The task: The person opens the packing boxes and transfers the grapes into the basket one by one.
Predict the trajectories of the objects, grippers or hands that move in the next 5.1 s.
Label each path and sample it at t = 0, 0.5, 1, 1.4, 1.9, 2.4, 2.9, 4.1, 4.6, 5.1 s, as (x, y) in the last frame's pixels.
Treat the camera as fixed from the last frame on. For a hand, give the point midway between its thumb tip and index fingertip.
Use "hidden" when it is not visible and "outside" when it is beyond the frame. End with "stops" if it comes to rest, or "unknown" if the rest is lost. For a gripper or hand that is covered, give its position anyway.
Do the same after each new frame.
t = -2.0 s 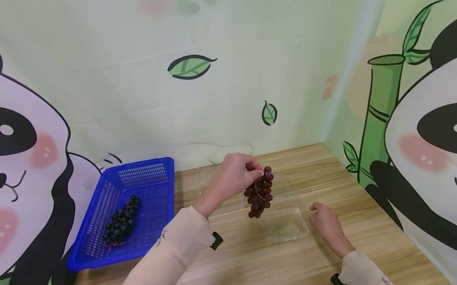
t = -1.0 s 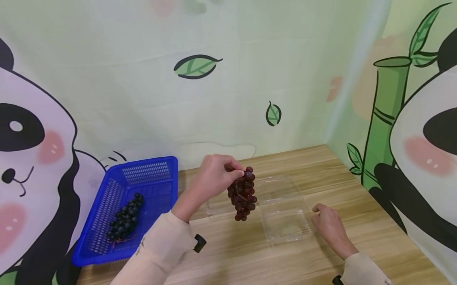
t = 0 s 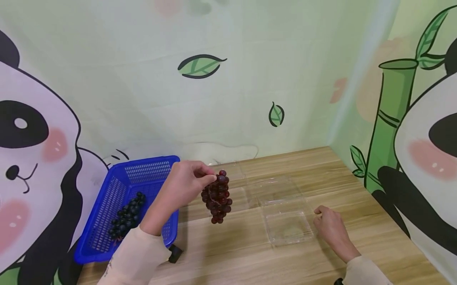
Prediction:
bunch of red grapes: (217, 196) (207, 197) (198, 200) (188, 202) (171, 198) (152, 203) (135, 208) (123, 215) (129, 208) (134, 197)
left hand: (214, 175) (204, 175) (194, 178) (183, 179) (166, 175) (146, 179) (128, 184) (117, 191) (124, 184) (128, 175)

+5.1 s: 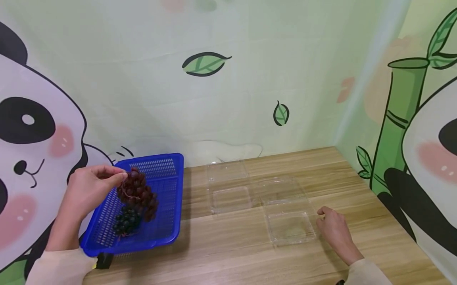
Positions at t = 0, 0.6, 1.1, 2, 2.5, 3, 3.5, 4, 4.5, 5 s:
bunch of red grapes: (138, 194) (139, 182) (144, 173) (150, 164) (152, 165) (155, 165) (156, 164) (159, 170) (156, 179) (160, 182)
left hand: (132, 172) (133, 162) (138, 153) (144, 147) (147, 148) (151, 150) (152, 150) (151, 158) (150, 166) (154, 171)

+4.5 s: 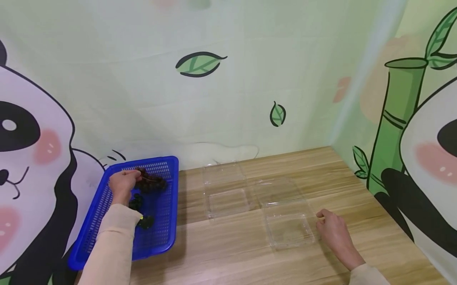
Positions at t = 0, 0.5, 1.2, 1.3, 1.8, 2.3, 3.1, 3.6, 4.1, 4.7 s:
bunch of red grapes: (151, 183) (154, 186) (156, 190) (156, 190) (157, 194) (155, 197) (155, 199) (151, 202) stops
left hand: (144, 170) (148, 175) (151, 183) (151, 184) (152, 191) (150, 199) (150, 209) (148, 214) (147, 218) (148, 220)

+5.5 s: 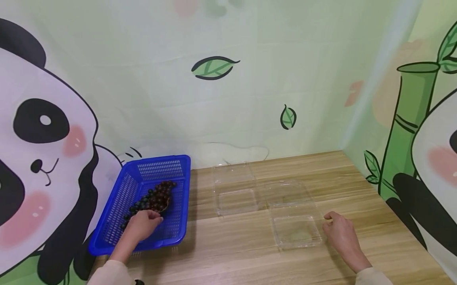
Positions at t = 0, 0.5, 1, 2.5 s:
clear plastic clamshell box: (293, 215) (295, 212) (298, 206) hidden
right hand: (315, 215) (317, 212) (319, 204) unknown

